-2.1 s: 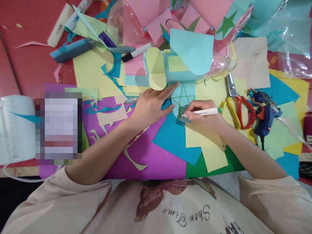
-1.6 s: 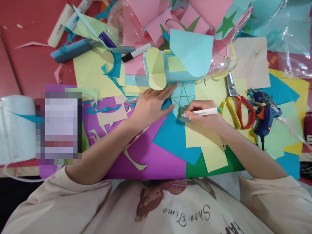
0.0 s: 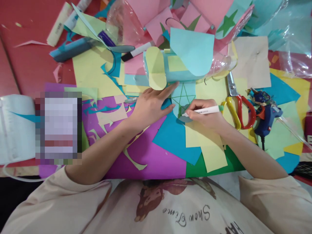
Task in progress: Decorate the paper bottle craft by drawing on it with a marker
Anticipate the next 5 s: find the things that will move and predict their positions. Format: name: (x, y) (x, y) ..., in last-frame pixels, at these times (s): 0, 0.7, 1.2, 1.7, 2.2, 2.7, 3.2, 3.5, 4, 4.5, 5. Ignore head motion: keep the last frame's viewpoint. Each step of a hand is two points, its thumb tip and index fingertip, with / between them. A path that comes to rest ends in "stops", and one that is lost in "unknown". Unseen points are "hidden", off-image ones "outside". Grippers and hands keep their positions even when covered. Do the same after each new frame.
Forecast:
white marker with green end: (203, 111) (205, 108) (205, 108) (204, 111) (205, 109) stops
right hand: (186, 113)/(191, 118) (187, 107)/(191, 113) (187, 107)/(191, 113) (187, 112)/(191, 117) (188, 110)/(192, 115) (191, 106)/(193, 111) (188, 109)/(193, 114) (188, 111)/(192, 115) (189, 108)/(193, 113) stops

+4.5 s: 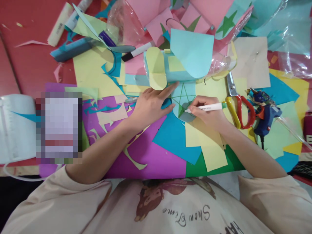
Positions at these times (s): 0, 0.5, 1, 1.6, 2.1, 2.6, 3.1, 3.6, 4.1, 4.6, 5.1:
white marker with green end: (206, 108) (207, 107) (207, 107) (219, 100) (211, 102) (218, 97) (209, 105) (206, 105) (207, 105) (208, 105) (213, 100)
right hand: (188, 109)/(193, 114) (190, 108)/(194, 113) (190, 108)/(194, 113) (196, 98)/(198, 104) (193, 107)/(207, 112) (197, 100)/(208, 107) (185, 106)/(195, 110) (185, 105)/(197, 111) (186, 105)/(198, 111) (187, 104)/(197, 110) (190, 98)/(198, 107)

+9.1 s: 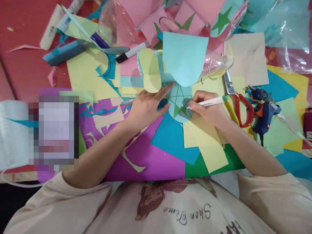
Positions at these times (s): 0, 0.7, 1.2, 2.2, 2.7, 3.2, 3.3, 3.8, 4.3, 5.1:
right hand: (188, 104)/(197, 109) (190, 109)/(199, 113) (190, 108)/(199, 112) (189, 103)/(198, 108) (189, 100)/(196, 107) (189, 100)/(198, 106) (189, 101)/(197, 107) (190, 101)/(199, 107) (190, 107)/(200, 111) (191, 110)/(201, 112)

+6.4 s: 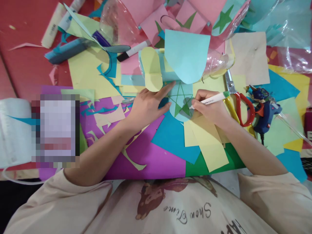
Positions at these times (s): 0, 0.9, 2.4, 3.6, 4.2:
white marker with green end: (210, 101) (208, 103) (209, 101) (200, 102) (199, 104)
right hand: (192, 103)/(202, 108) (192, 109)/(203, 111) (194, 106)/(203, 109) (186, 102)/(187, 101) (186, 103)/(185, 104)

